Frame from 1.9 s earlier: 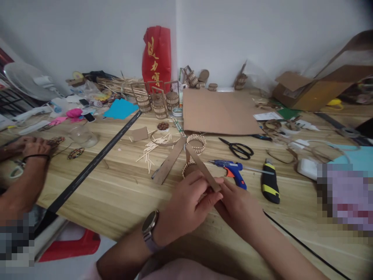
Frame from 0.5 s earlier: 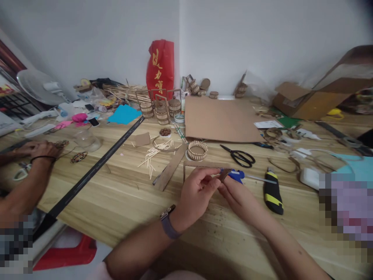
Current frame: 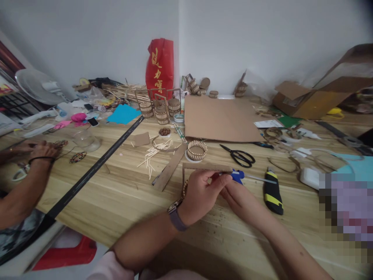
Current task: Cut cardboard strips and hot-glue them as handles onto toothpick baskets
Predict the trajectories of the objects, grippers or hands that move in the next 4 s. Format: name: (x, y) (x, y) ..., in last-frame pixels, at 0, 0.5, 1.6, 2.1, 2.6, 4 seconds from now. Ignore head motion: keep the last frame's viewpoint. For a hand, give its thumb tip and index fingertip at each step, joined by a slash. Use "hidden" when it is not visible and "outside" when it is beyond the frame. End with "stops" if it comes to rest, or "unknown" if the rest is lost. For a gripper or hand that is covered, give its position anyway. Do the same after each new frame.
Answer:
toothpick basket with cardboard strip handle: (204, 167) (204, 168) (204, 169) (197, 161) (193, 157) (201, 162)
black scissors: (238, 156) (238, 156) (238, 156) (236, 155) (253, 164) (237, 183)
left hand: (231, 175)/(234, 174) (231, 174)/(234, 172) (229, 175)/(227, 173) (227, 169)/(224, 165) (223, 163)/(219, 160) (226, 172)/(226, 172)
right hand: (217, 185)/(210, 188) (216, 185)/(211, 190) (216, 184)/(208, 184) (243, 160)/(238, 157) (237, 167)/(237, 159) (214, 188)/(226, 181)

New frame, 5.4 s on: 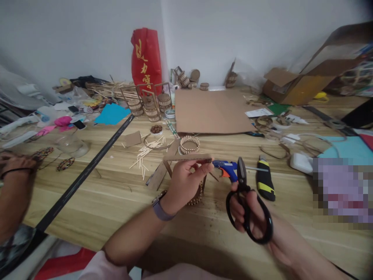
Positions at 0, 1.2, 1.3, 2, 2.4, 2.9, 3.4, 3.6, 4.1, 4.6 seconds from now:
toothpick basket with cardboard strip handle: (188, 158) (197, 166) (197, 165) (197, 166) (188, 159) (193, 162) (196, 164) stops
black scissors: (247, 202) (240, 228) (239, 228) (245, 228) (270, 218) (249, 195) (244, 190) (244, 188) (249, 181) (252, 181)
left hand: (213, 163)/(214, 161) (220, 167)/(223, 168) (220, 167)/(223, 167) (223, 171)/(223, 170) (212, 161)/(211, 157) (218, 166)/(218, 163) (222, 170)/(224, 168) (224, 171)/(226, 169) stops
right hand: (250, 190)/(229, 192) (242, 196)/(210, 209) (241, 195)/(209, 208) (248, 198)/(209, 209) (246, 206)/(246, 201) (241, 190)/(239, 184) (214, 181)/(226, 175) (214, 180)/(228, 175) (216, 181)/(228, 171) (220, 174)/(230, 166)

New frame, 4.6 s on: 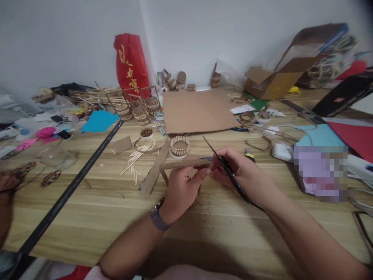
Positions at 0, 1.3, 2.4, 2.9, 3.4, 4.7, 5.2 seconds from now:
black scissors: (230, 173) (228, 223) (221, 212) (224, 212) (224, 215) (216, 145) (221, 145)
blue hot glue gun: (209, 160) (209, 160) (209, 160) (209, 160) (209, 160) (209, 160) (218, 163)
right hand: (205, 171)/(215, 162) (224, 194)/(204, 210) (219, 186)/(196, 203) (222, 183)/(199, 201) (221, 186)/(197, 204) (219, 145)/(213, 141) (220, 172)/(222, 174)

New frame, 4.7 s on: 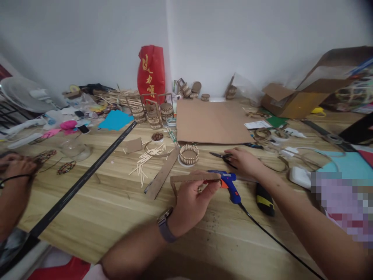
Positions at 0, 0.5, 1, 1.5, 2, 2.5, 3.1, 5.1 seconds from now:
toothpick basket with cardboard strip handle: (196, 177) (195, 176) (194, 176) (190, 175) (189, 175) (189, 175) (191, 171) (190, 176)
blue hot glue gun: (230, 182) (228, 180) (231, 178) (264, 181) (265, 187) (261, 189) (262, 192) (257, 192)
left hand: (219, 181)/(222, 178) (219, 180)/(222, 179) (217, 180)/(220, 179) (213, 180)/(215, 175) (211, 185)/(212, 176) (212, 185)/(211, 177) (211, 184)/(205, 178) (214, 188)/(209, 181)
right hand: (230, 159)/(223, 154) (228, 187)/(231, 190) (231, 185)/(232, 187) (247, 185)/(245, 185) (243, 190)/(244, 195) (240, 191)/(239, 195) (249, 197)/(238, 197) (253, 195)/(240, 208)

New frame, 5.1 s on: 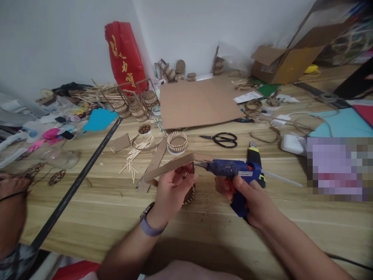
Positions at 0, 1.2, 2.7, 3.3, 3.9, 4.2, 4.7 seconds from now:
toothpick basket with cardboard strip handle: (171, 166) (165, 163) (163, 159) (165, 157) (165, 159) (166, 159) (169, 162)
left hand: (197, 174)/(192, 167) (195, 173)/(186, 162) (193, 173)/(184, 162) (192, 174)/(182, 159) (193, 174)/(183, 160) (193, 175)/(183, 161) (196, 176)/(187, 164)
right hand: (234, 175)/(227, 188) (227, 178)/(227, 191) (221, 178)/(223, 191) (224, 179)/(219, 190) (223, 179)/(221, 191) (224, 180)/(222, 192) (227, 181)/(224, 191)

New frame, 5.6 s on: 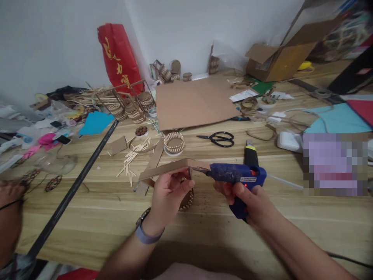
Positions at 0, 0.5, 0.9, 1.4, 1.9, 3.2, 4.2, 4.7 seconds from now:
toothpick basket with cardboard strip handle: (169, 166) (168, 166) (164, 165) (160, 164) (156, 161) (165, 162) (167, 163) (168, 164)
blue hot glue gun: (238, 178) (236, 179) (234, 179) (232, 180) (229, 180) (216, 157) (189, 176) (189, 176)
left hand: (196, 181)/(188, 171) (196, 180)/(188, 170) (193, 179)/(184, 168) (190, 179)/(180, 166) (188, 177)/(178, 164) (190, 177)/(182, 164) (191, 178)/(186, 166) (192, 178)/(186, 168)
right hand: (234, 183)/(228, 194) (230, 185)/(227, 196) (228, 186)/(224, 196) (224, 186)/(218, 194) (221, 186)/(218, 193) (212, 176)/(210, 164) (197, 165)/(186, 157) (197, 166)/(190, 163)

